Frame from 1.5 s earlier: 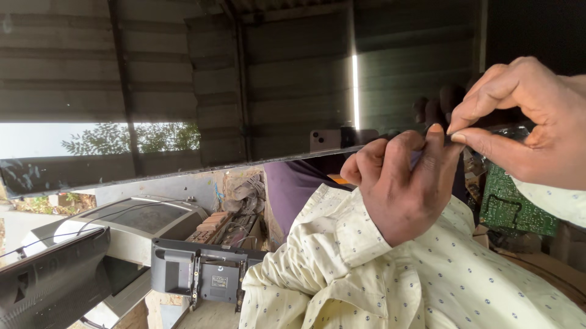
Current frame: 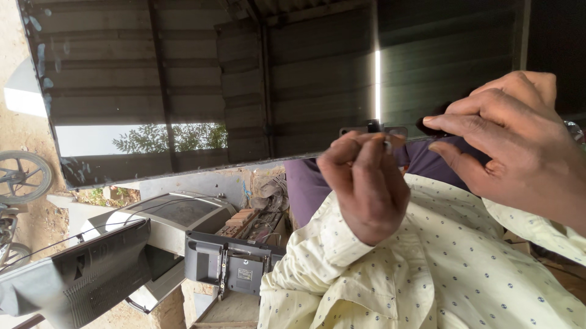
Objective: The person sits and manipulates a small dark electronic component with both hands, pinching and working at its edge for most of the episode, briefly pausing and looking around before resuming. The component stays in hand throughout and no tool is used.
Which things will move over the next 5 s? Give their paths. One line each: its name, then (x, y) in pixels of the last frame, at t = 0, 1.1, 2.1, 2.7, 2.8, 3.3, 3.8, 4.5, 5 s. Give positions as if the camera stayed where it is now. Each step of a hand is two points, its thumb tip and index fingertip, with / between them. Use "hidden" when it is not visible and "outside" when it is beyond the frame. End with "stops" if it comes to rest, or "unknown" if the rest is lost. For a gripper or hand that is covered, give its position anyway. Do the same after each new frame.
left hand: (383, 140)/(383, 132) (358, 159)/(357, 165) (378, 174)/(386, 173) (373, 178)/(382, 173) (372, 179)/(379, 171) (374, 178)/(381, 177) (374, 179)/(383, 176) (376, 188)/(376, 184) (370, 184)/(381, 189)
right hand: (436, 155)/(431, 126) (456, 175)/(465, 166) (414, 172)/(409, 159) (415, 176)/(403, 152) (414, 174)/(403, 150) (422, 171)/(414, 144) (428, 172)/(421, 144) (406, 179)/(401, 171) (394, 174)/(391, 172)

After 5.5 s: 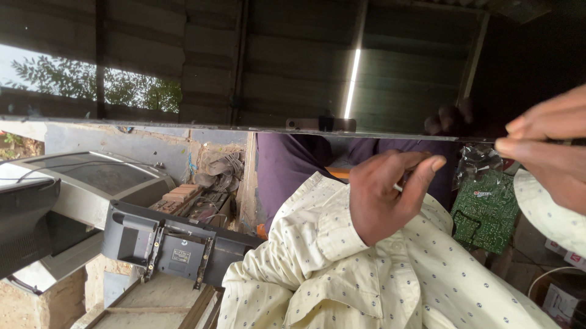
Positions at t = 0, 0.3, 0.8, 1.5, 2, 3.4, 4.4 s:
small dark grey strip piece: (398, 187) (434, 178) hidden hidden hidden hidden hidden
left hand: (440, 165)/(427, 158) (454, 162)/(479, 140) (470, 164)/(500, 143) (494, 160)/(511, 145) (491, 151)/(501, 147) (541, 164)/(546, 143) (504, 158)/(517, 153)
right hand: (505, 166)/(494, 152) (502, 194)/(505, 191) (467, 186)/(465, 176) (473, 177)/(472, 164) (478, 171)/(484, 162) (540, 161)/(546, 158) (501, 165)/(504, 164)

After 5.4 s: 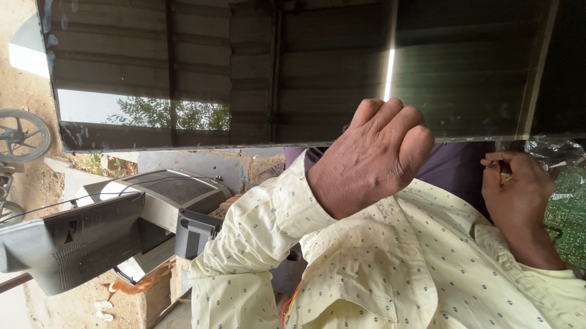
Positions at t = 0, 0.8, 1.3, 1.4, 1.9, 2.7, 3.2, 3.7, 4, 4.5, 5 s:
left hand: (408, 154)/(414, 144) (410, 149)/(426, 141) (430, 142)/(426, 138) (425, 140)/(424, 136) (408, 146)/(418, 130) (397, 144)/(402, 137) (390, 144)/(393, 135) (392, 145)/(393, 135) (391, 146)/(389, 135) stops
right hand: (492, 155)/(496, 163) (489, 155)/(491, 159) (487, 155)/(489, 159) (486, 155)/(488, 159) (477, 157)/(479, 155) (470, 155)/(472, 157) (454, 153)/(454, 154) (429, 166)/(444, 155) (448, 164)/(446, 152) (456, 157)/(449, 154) (464, 159)/(458, 160)

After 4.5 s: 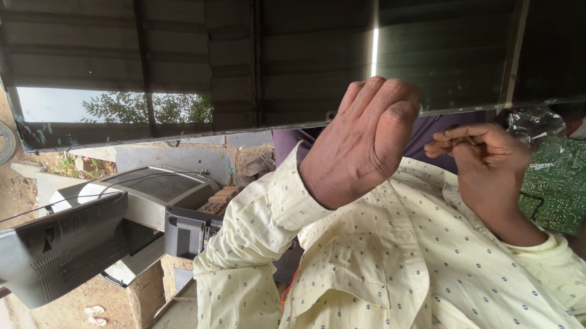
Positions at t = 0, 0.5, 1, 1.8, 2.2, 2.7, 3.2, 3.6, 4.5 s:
left hand: (397, 132)/(397, 122) (398, 135)/(399, 121) (397, 132)/(398, 119) (398, 131)/(407, 113) (404, 117)/(402, 110) (391, 124)/(374, 96) (364, 133)/(363, 128) (379, 135)/(359, 130) (388, 124)/(382, 111)
right hand: (457, 138)/(451, 135) (464, 139)/(459, 141) (452, 137)/(446, 135) (447, 150)/(454, 138) (421, 116)/(425, 103) (408, 113)/(416, 103) (403, 114)/(411, 105) stops

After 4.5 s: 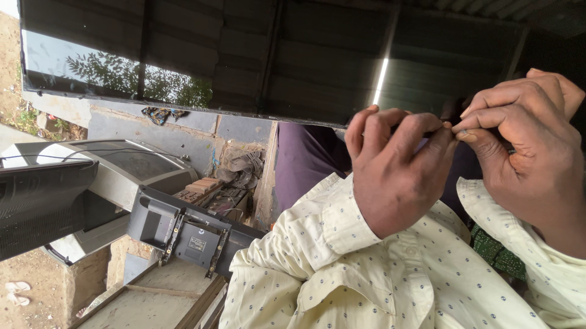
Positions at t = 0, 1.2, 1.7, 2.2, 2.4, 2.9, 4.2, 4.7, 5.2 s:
small dark grey strip piece: (452, 132) (445, 131) (442, 127) (435, 125) (428, 129) (428, 124) (426, 126) (406, 118) (431, 180)
left hand: (446, 145)/(448, 131) (440, 148)/(443, 127) (437, 150)/(443, 130) (430, 164)/(430, 129) (434, 157)/(423, 124) (446, 151)/(423, 126) (426, 139)/(426, 124) (410, 134)/(413, 120) (426, 207)/(438, 191)
right hand: (454, 135)/(464, 128) (447, 149)/(452, 134) (441, 147)/(450, 136) (432, 140)/(446, 133) (430, 140)/(444, 132) (431, 133)/(444, 126) unknown

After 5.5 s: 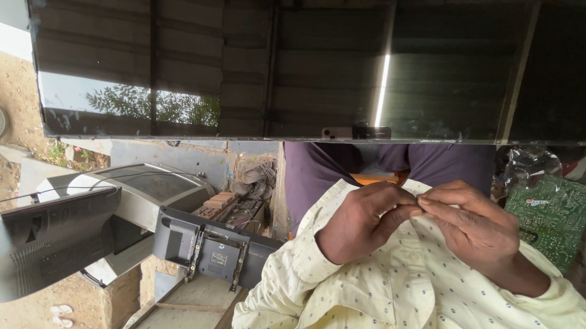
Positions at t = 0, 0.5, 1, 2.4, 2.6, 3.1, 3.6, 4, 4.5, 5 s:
small dark grey strip piece: (418, 199) (432, 192) (438, 194) hidden hidden hidden hidden hidden hidden hidden
left hand: (415, 215)/(414, 203) (433, 202)/(433, 196) (436, 201)/(437, 191) (424, 173)/(431, 154) (427, 166)/(431, 160) (427, 136)/(422, 136) (437, 130)/(426, 124) (445, 135)/(434, 124) (438, 159)/(434, 157) (433, 167)/(429, 162)
right hand: (420, 210)/(423, 197) (431, 208)/(439, 190) (440, 200)/(442, 192) (440, 174)/(445, 169) (439, 174)/(447, 171) (439, 170)/(444, 168) (440, 173)/(445, 170) (441, 174)/(446, 174) (435, 187)/(440, 183) (434, 187)/(438, 184)

